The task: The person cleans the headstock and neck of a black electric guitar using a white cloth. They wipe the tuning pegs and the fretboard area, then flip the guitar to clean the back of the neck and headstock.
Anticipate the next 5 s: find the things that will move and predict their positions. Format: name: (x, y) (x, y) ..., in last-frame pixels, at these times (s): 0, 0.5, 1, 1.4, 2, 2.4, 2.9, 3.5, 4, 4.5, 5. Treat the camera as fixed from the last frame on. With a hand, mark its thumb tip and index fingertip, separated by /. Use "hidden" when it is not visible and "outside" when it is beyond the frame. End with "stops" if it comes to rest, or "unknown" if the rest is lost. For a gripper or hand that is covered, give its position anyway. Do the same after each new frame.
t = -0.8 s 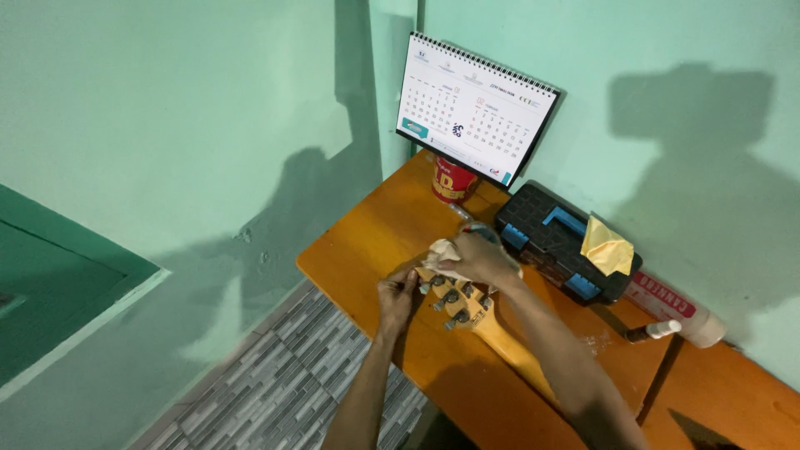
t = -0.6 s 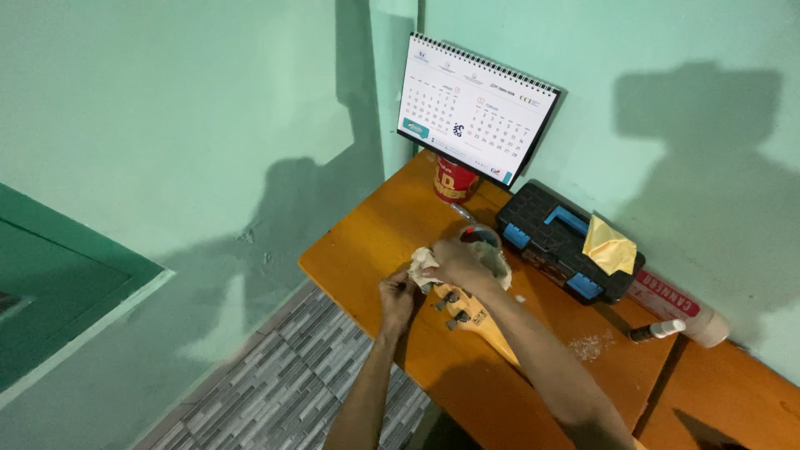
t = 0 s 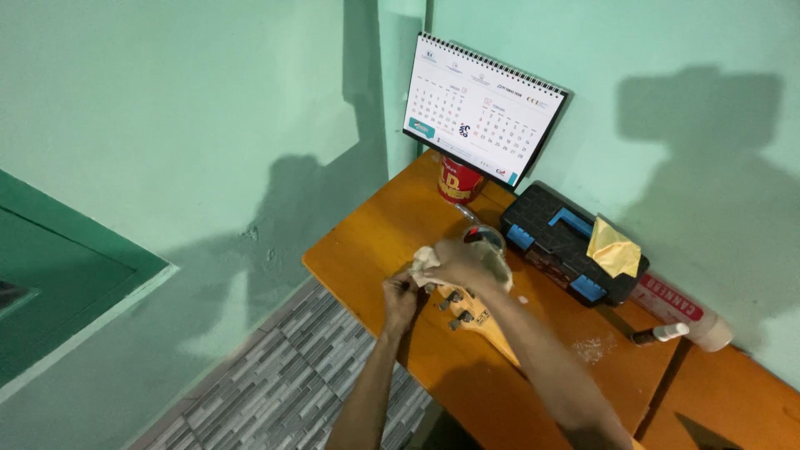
white cloth: (429, 265) (436, 258) (447, 254) (447, 261) (449, 250) (447, 256) (448, 266) (461, 268) (446, 255) (448, 257) (431, 267)
right hand: (420, 280)/(441, 269) (423, 272)/(439, 255) (438, 263)/(449, 245) (443, 272)/(437, 247) (444, 266)/(443, 239) (441, 272)/(441, 246) (443, 285)/(440, 257) (448, 288)/(456, 267) (435, 269)/(442, 244) (443, 267)/(442, 238) (419, 277)/(433, 253)

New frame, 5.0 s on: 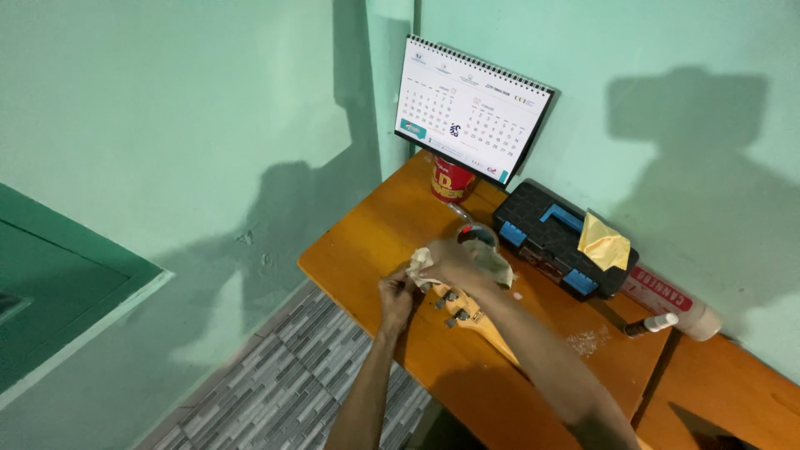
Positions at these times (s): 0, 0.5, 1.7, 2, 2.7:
white cloth: (425, 264) (427, 263) (441, 249) (446, 259) (427, 263)
right hand: (413, 274)/(427, 250) (415, 274)/(425, 247) (437, 262)/(440, 237) (437, 271)/(437, 249) (418, 271)/(421, 260)

